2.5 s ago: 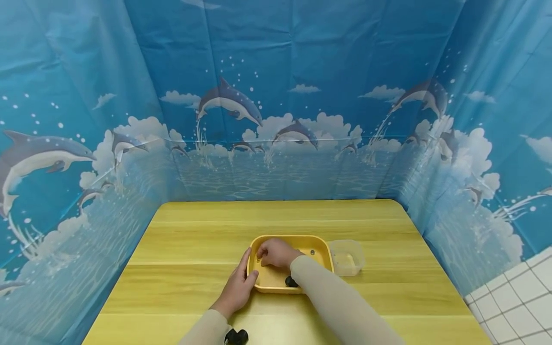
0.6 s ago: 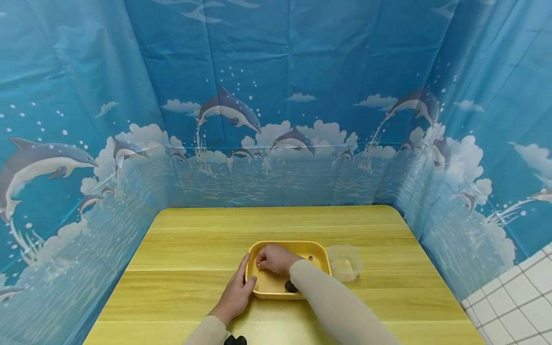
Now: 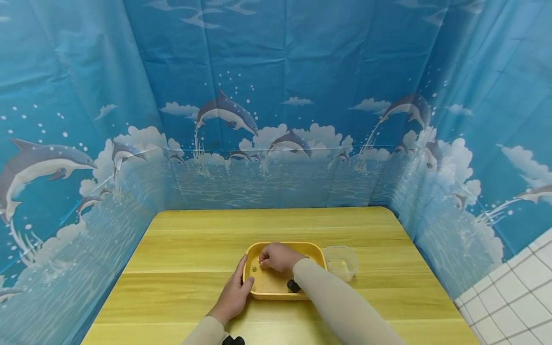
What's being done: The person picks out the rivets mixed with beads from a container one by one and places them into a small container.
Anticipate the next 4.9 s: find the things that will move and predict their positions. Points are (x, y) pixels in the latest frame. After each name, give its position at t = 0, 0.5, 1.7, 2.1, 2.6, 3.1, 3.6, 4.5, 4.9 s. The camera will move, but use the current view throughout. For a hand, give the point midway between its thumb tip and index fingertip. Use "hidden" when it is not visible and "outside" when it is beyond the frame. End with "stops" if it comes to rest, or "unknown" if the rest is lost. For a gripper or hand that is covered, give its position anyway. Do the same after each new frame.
small metal rivet: (260, 264) (262, 258) (278, 252) (284, 249) (291, 248) (297, 247) (302, 247) (316, 246) (323, 246)
right hand: (270, 266) (273, 262) (287, 251) (292, 249) (299, 247) (306, 246) (311, 246) (325, 245) (334, 245)

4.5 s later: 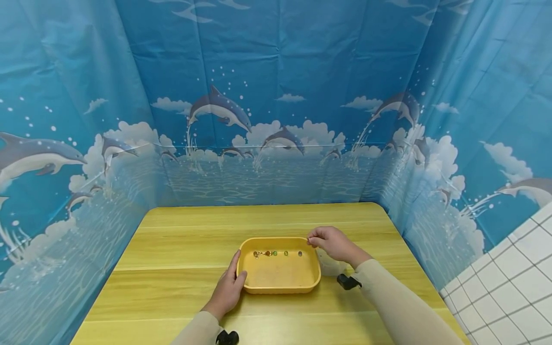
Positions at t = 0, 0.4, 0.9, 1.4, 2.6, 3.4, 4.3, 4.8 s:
small metal rivet: (309, 241) (316, 241) (326, 243) (331, 245) (321, 255) hidden hidden hidden
right hand: (318, 240) (326, 240) (335, 241) (341, 242) (343, 242) (329, 238) (302, 239) (296, 241)

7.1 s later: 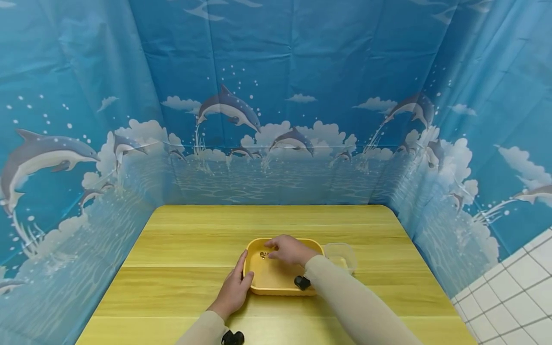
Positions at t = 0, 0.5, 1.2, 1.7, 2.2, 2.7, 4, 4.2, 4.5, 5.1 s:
right hand: (274, 251) (272, 254) (273, 255) (273, 257) (271, 259) stops

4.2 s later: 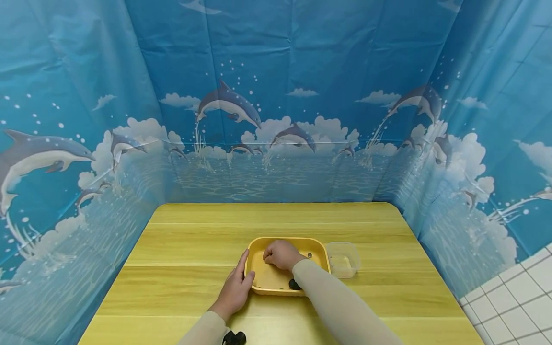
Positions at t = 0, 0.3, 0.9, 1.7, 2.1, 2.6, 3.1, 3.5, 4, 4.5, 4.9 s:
small metal rivet: hidden hidden hidden hidden hidden hidden (264, 257) (265, 256) (267, 254) (268, 251) (271, 247)
right hand: (273, 260) (273, 261) (273, 262) (272, 261) (272, 261) (272, 261) (273, 259) (273, 257) (276, 256) (277, 252) (280, 249)

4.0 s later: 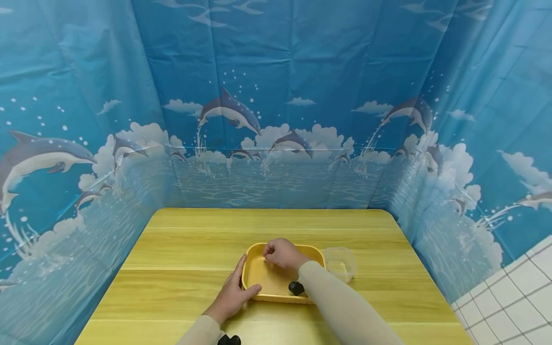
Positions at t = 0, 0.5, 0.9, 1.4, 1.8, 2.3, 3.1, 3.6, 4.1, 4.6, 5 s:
small metal rivet: (265, 257) (266, 254) (269, 250) (275, 249) (281, 247) (290, 245) (308, 243) (319, 243) (330, 247) (336, 250) (339, 251)
right hand: (273, 259) (275, 255) (277, 252) (283, 249) (290, 247) (299, 245) (317, 244) (328, 244) (338, 247) (345, 251) (347, 252)

